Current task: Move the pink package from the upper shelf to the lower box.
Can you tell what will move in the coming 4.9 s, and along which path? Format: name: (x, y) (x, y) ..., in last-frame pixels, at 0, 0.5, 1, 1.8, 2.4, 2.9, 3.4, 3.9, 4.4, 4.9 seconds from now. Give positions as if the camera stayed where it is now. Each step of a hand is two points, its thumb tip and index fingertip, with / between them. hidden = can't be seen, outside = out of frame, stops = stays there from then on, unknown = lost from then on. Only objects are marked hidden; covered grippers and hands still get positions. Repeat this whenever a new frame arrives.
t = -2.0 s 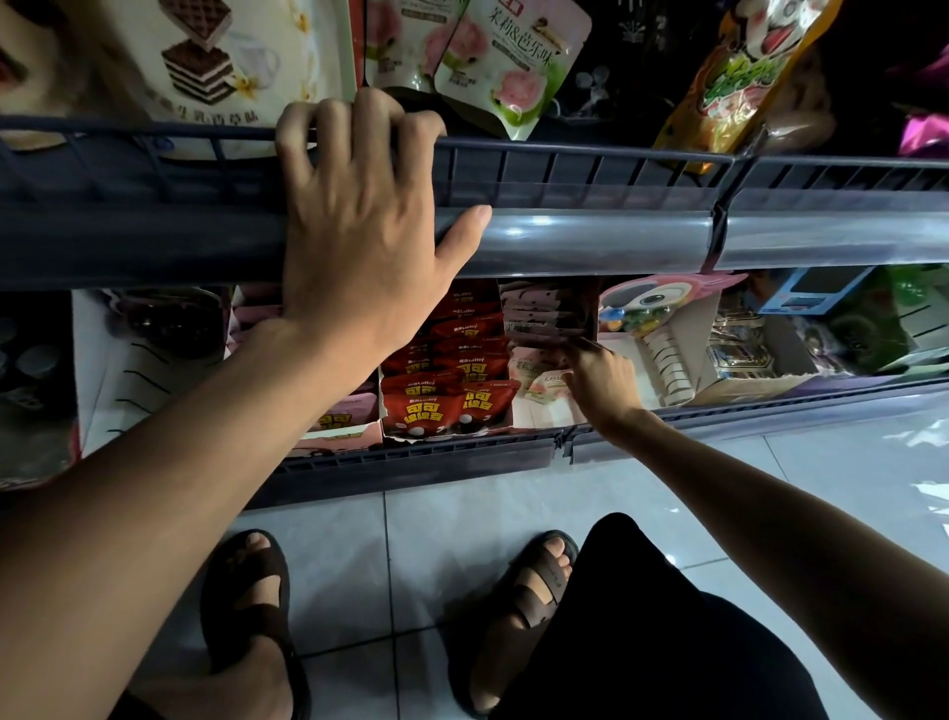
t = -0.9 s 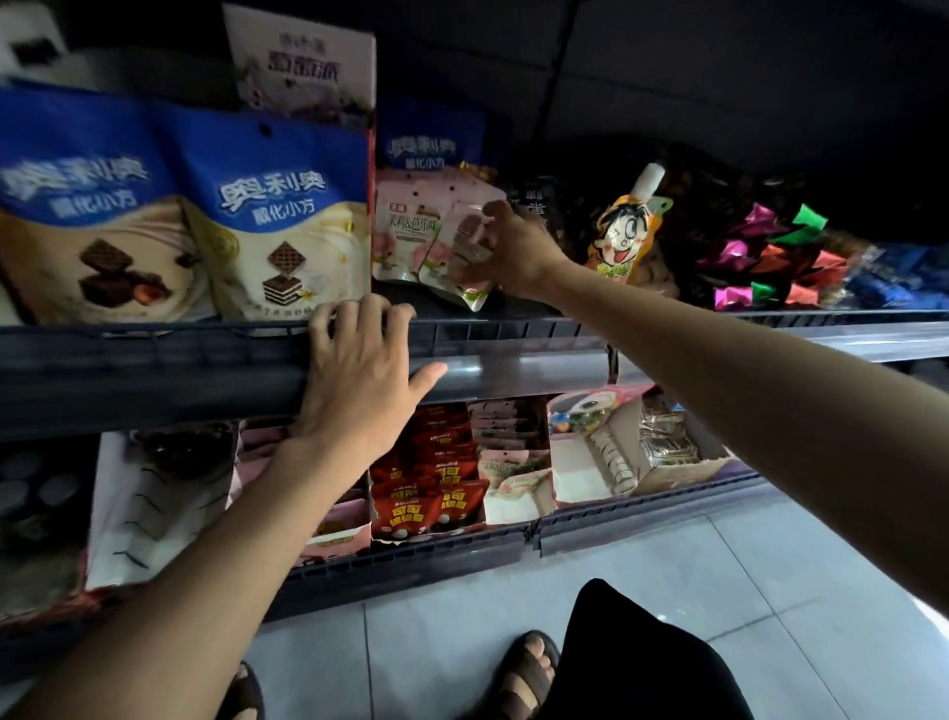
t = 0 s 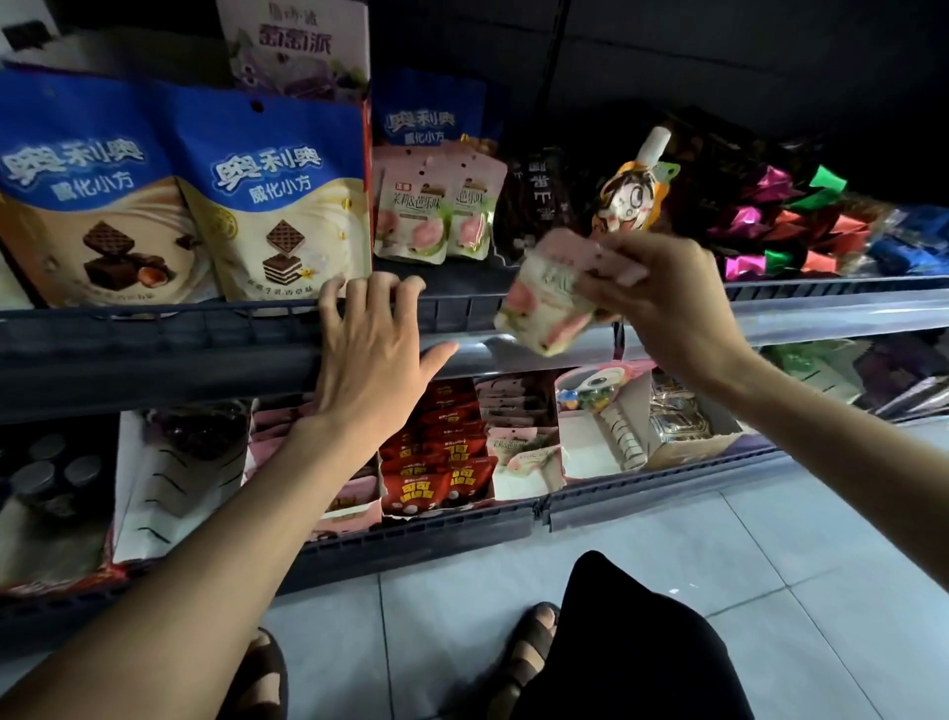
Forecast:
pink and green guava candy pouch: (556, 292) (520, 456) (514, 463) (516, 462) (518, 457) (518, 457) (518, 457) (518, 457) hidden hidden
pink and green guava candy pouch: (414, 212) (414, 212) (414, 212) (414, 212) (414, 212) (413, 217) (417, 213) (542, 248) (520, 463) (520, 465)
right hand: (581, 286)/(582, 271) (530, 457)/(525, 451) (514, 451)/(511, 441) (523, 454)/(530, 431) (528, 281)/(529, 267) (412, 243)/(435, 166) (422, 216)/(442, 152) (553, 257)/(554, 248) (530, 458)/(526, 455) (534, 460)/(524, 452)

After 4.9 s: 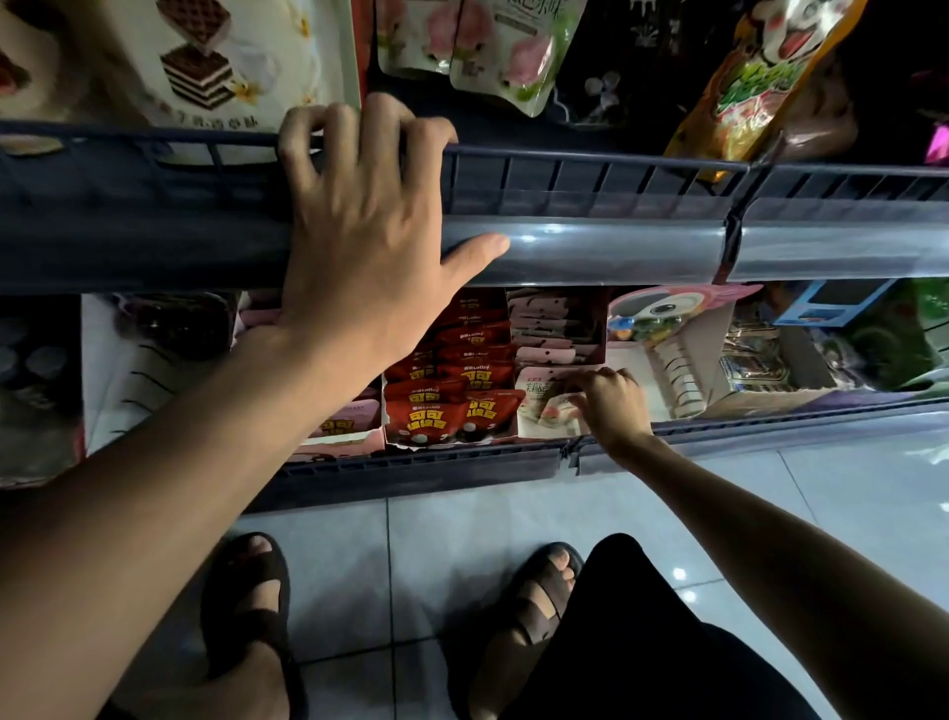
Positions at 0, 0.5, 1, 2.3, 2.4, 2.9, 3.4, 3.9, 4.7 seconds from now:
pink and green guava candy pouch: (517, 48) (517, 48) (517, 48) (500, 22) (499, 15) outside (607, 394) (540, 411) (557, 415)
left hand: (502, 228)/(415, 137) (503, 228)/(417, 134) (505, 228)/(416, 134) (478, 224)/(428, 141) (477, 222)/(427, 142) (495, 217)/(426, 147) (505, 224)/(423, 143) (504, 228)/(417, 139) (500, 232)/(419, 140)
right hand: (570, 396)/(559, 386) (576, 391)/(566, 380) (578, 396)/(572, 375) (498, 73)/outside (499, 82)/outside outside (608, 384)/(608, 356) (543, 403)/(537, 393) (598, 360)/(598, 356)

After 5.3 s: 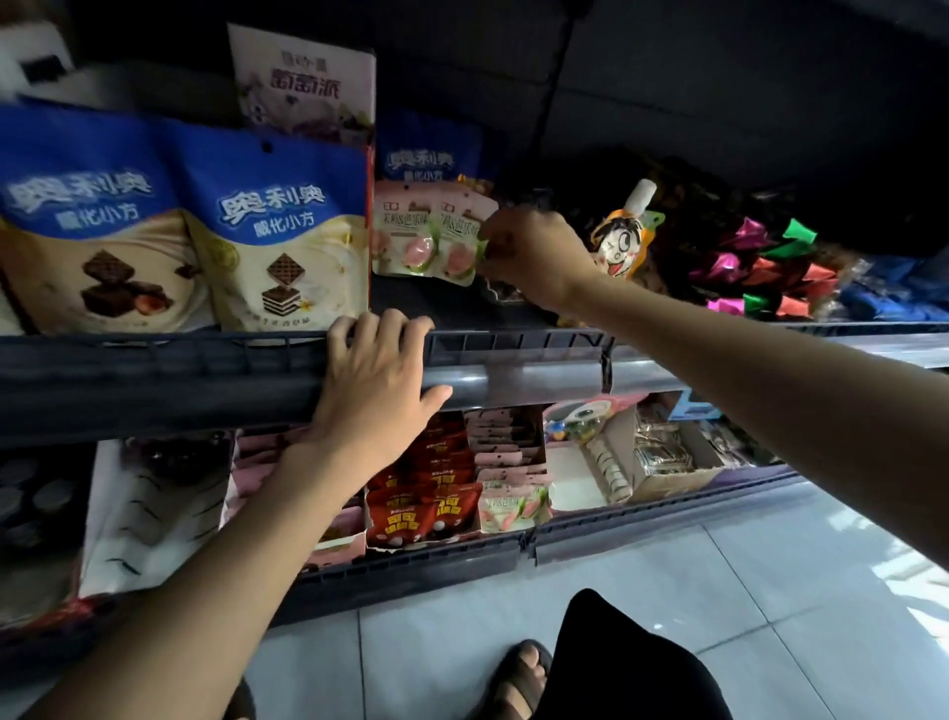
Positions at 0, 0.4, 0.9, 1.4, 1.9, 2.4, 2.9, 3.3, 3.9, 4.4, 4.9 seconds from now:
pink and green guava candy pouch: (405, 230) (406, 231) (412, 231) (553, 370) (510, 502) (505, 505) (504, 506) (504, 506) (517, 502) (524, 505) (524, 505)
left hand: (445, 385)/(414, 325) (444, 385)/(417, 321) (444, 383)/(417, 323) (460, 369)/(412, 324) (465, 373)/(412, 321) (466, 375)/(411, 319) (466, 373)/(410, 318) (467, 374)/(411, 318) (466, 374)/(410, 318) (462, 378)/(412, 322) (441, 380)/(418, 320)
right hand: (479, 268)/(482, 237) (407, 261)/(416, 178) (427, 216)/(424, 183) (582, 361)/(573, 350) (531, 492)/(520, 487) (520, 513)/(518, 488) (524, 514)/(520, 491) (522, 509)/(515, 492) (520, 487)/(520, 479) (557, 468)/(555, 461) (493, 278)/(497, 230)

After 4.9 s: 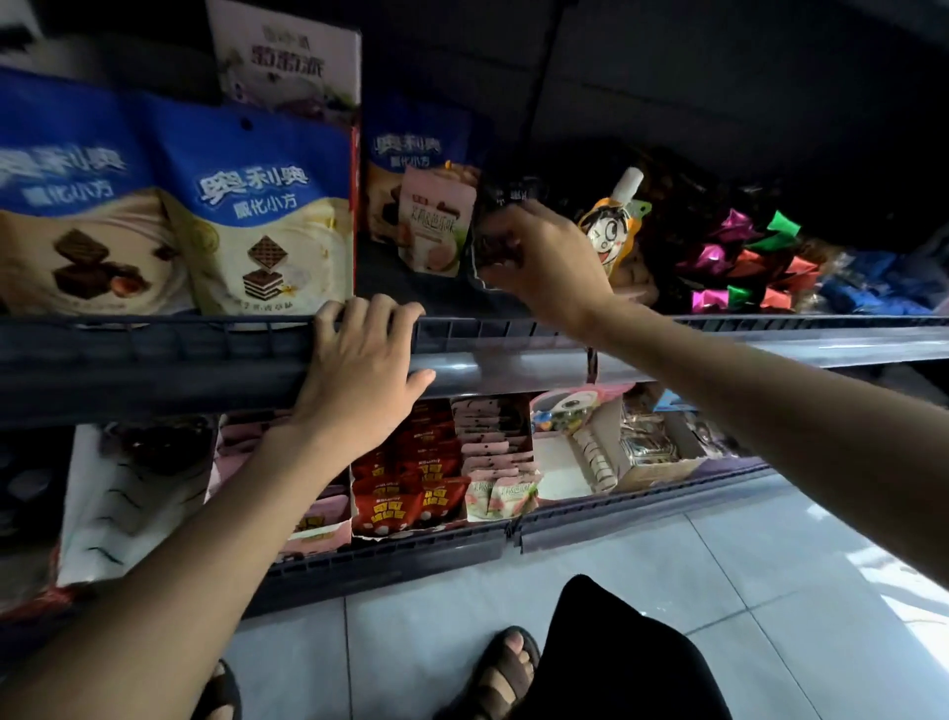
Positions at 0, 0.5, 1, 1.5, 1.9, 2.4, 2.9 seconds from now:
pink and green guava candy pouch: (434, 221) (423, 220) (543, 346) (489, 496) (486, 497) stops
left hand: (428, 368)/(406, 307) (430, 367)/(409, 308) (446, 363)/(406, 310) stops
right hand: (481, 266)/(486, 218) (438, 216)/(435, 196) (560, 353)/(562, 350) (495, 483)/(489, 476) (489, 520)/(489, 477) (491, 512)/(492, 485) (487, 498)/(491, 486)

